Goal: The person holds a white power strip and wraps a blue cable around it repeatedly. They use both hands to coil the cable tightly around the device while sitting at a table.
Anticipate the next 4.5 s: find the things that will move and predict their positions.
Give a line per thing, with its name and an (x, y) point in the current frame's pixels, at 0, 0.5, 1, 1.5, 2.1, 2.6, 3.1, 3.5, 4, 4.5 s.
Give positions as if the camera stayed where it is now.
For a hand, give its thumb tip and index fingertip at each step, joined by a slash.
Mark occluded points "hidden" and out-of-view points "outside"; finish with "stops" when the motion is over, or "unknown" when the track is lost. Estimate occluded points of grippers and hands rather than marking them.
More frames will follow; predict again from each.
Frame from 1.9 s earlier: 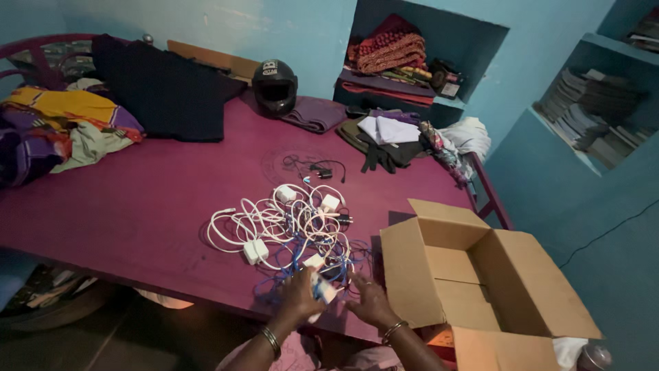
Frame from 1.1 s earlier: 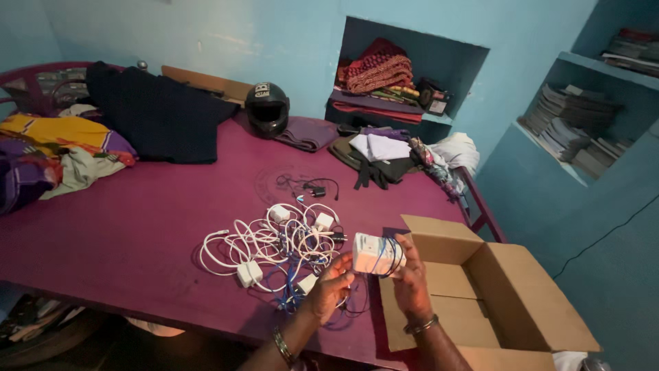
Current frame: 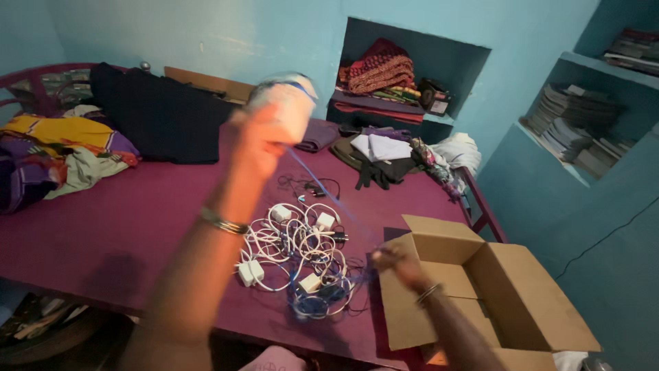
white power strip: (282, 107) (180, 73) (272, 154) (366, 195) (296, 177) (331, 181) (170, 80) (252, 125) (380, 161) (375, 71)
blue cable: (335, 270) (375, 121) (399, 96) (344, 201) (398, 206) (352, 271) (340, 204) (407, 109) (501, 218) (443, 159)
left hand: (277, 107)/(272, 105) (156, 79)/(163, 69) (249, 156)/(261, 145) (347, 195)/(362, 175) (294, 180)/(284, 171) (327, 185)/(317, 175) (152, 92)/(154, 73) (225, 134)/(235, 116) (363, 160)/(379, 142) (371, 79)/(360, 52)
right hand: (379, 257)/(374, 255) (542, 118)/(555, 120) (459, 128)/(468, 125) (357, 134)/(364, 110) (443, 172)/(447, 154) (354, 221)/(352, 198) (398, 243)/(398, 242) (474, 116)/(464, 131) (447, 37)/(421, 54) (324, 249)/(323, 244)

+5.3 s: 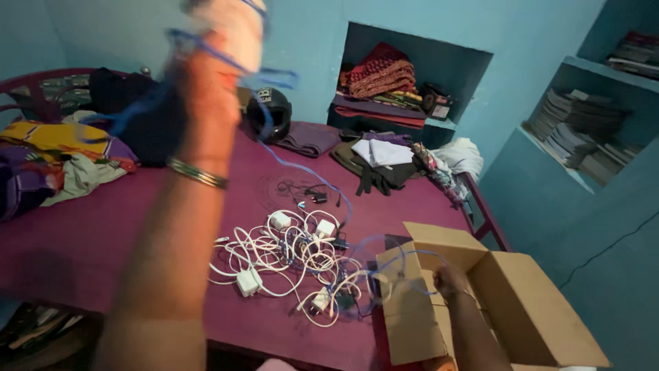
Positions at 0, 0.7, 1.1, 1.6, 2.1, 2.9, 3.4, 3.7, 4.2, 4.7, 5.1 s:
white power strip: (233, 29) (323, 87) (370, 170) (385, 159) (371, 57) (283, 113) (353, 182) (367, 177) (354, 81) (266, 106) (288, 140)
blue cable: (299, 165) (338, 162) (362, 221) (365, 216) (348, 119) (376, 166) (397, 213) (401, 215) (415, 126) (336, 136) (334, 161)
white charger with cord: (321, 300) (321, 300) (321, 300) (321, 300) (321, 300) (321, 300) (321, 300) (321, 300) (321, 300) (341, 274) (375, 264)
left hand: (219, 42)/(209, 29) (316, 97)/(302, 88) (351, 171)/(365, 157) (356, 169)/(379, 134) (345, 81)/(346, 43) (269, 135)/(259, 122) (333, 189)/(352, 162) (339, 180)/(355, 165) (322, 99)/(321, 63) (243, 124)/(250, 105) (269, 151)/(275, 132)
right hand: (434, 264)/(434, 264) (366, 259)/(362, 265) (417, 128)/(406, 148) (445, 96)/(422, 117) (333, 275)/(342, 281) (449, 107)/(437, 111) (400, 119)/(378, 135) (406, 124)/(388, 123) (336, 270)/(334, 270) (449, 108)/(449, 119) (452, 111)/(443, 117)

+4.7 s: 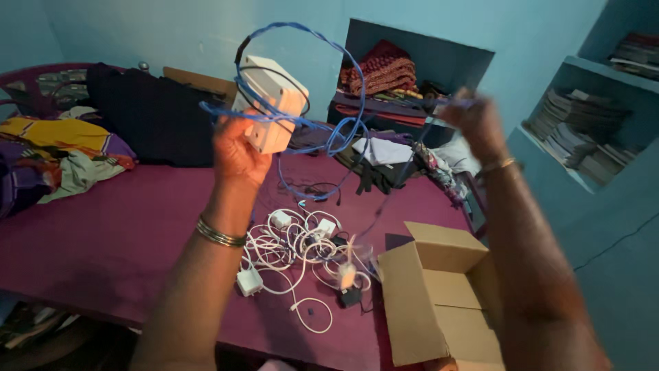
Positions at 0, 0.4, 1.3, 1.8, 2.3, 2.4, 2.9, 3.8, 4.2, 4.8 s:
white power strip: (270, 103) (291, 138) (328, 246) (330, 223) (343, 235) (344, 237) (332, 222) (331, 228) (345, 238) (365, 247)
blue cable: (340, 134) (338, 159) (345, 277) (349, 270) (349, 283) (350, 283) (350, 279) (350, 281) (349, 288) (348, 292)
white charger with cord: (347, 275) (381, 265) (369, 268) stops
left hand: (247, 121)/(254, 102) (273, 149)/(279, 130) (333, 239)/(328, 234) (326, 224)/(328, 194) (349, 244)/(356, 204) (342, 245)/(355, 205) (317, 218)/(319, 196) (325, 224)/(311, 213) (336, 235)/(324, 218) (327, 248)/(326, 243)
right hand: (455, 106)/(455, 118) (458, 109)/(449, 116) (339, 250)/(340, 226) (375, 241)/(375, 236) (354, 246)/(352, 227) (358, 248)/(354, 232) (367, 259)/(360, 243) (391, 248)/(404, 229) (375, 260)/(375, 250) (380, 254)/(370, 250)

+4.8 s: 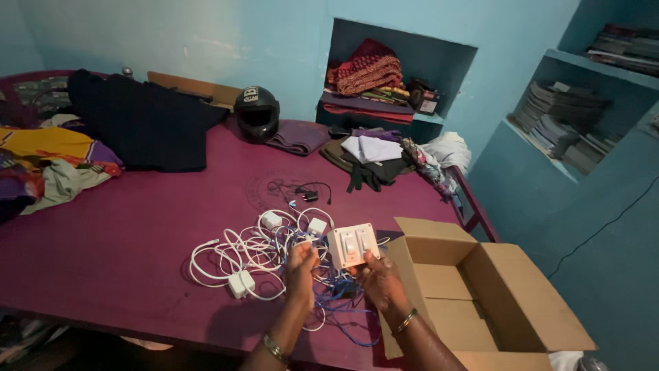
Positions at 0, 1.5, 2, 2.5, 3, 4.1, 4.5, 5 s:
white power strip: (353, 245) (345, 240) (338, 239) (326, 237) (333, 242) (346, 265) (342, 234) (333, 240)
blue cable: (338, 291) (341, 291) (340, 288) (350, 288) (352, 284) (356, 305) (346, 285) (343, 288)
left hand: (315, 248)/(314, 243) (335, 239)/(342, 246) (330, 239)/(338, 247) (325, 240)/(323, 241) (333, 246)/(328, 242) (330, 270)/(341, 259) (335, 241)/(336, 238) (327, 245)/(329, 243)
right hand: (369, 251)/(359, 247) (334, 301)/(336, 267) (347, 307)/(344, 300) (381, 298)/(383, 295) (398, 271)/(401, 266) (357, 283)/(359, 265) (353, 284)/(348, 284) (348, 304)/(340, 296)

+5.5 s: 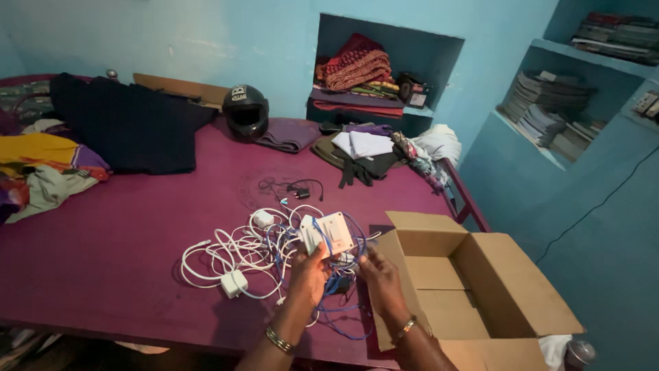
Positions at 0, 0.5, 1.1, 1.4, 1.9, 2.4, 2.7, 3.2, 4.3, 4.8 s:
white power strip: (327, 235) (329, 241) (337, 245) (333, 249) (335, 247) (333, 244) (331, 240) (337, 245) (347, 256) (316, 231)
blue cable: (343, 280) (339, 278) (338, 284) (338, 287) (340, 282) (339, 282) (339, 281) (336, 290) (334, 304) (339, 279)
left hand: (321, 245)/(323, 239) (326, 248)/(325, 239) (337, 260)/(337, 253) (335, 263)/(333, 249) (341, 261)/(335, 251) (340, 260)/(316, 238) (347, 265)/(316, 233) (337, 267)/(320, 232) (333, 280)/(337, 236) (324, 253)/(297, 217)
right hand: (362, 259)/(362, 246) (344, 274)/(342, 263) (358, 266)/(353, 263) (361, 264)/(356, 258) (348, 272)/(352, 258) (344, 267)/(343, 265) (342, 269)/(340, 266) (353, 284)/(345, 271) (352, 276)/(346, 275) (349, 291)/(349, 295)

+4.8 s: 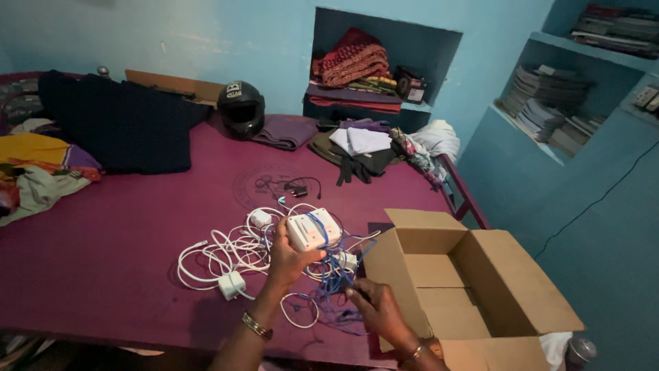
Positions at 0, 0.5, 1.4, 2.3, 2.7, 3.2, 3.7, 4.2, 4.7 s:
white power strip: (314, 230) (309, 234) (342, 278) (312, 194) (283, 198) (269, 209) (321, 235) (318, 242) (328, 255)
blue cable: (338, 278) (347, 272) (350, 272) (348, 252) (347, 266) (348, 260) (332, 258) (335, 266) (345, 275)
left hand: (323, 252)/(295, 216) (316, 261)/(290, 216) (321, 307)/(332, 248) (302, 211)/(304, 189) (268, 211)/(280, 194) (256, 224)/(263, 208) (321, 255)/(308, 227) (330, 271)/(298, 228) (338, 286)/(308, 238)
right hand: (348, 291)/(348, 295) (373, 276)/(375, 276) (360, 244)/(354, 232) (373, 247)/(365, 267) (367, 246)/(361, 255) (372, 264)/(368, 258) (333, 279)/(328, 264) (341, 294)/(350, 297) (352, 310)/(355, 304)

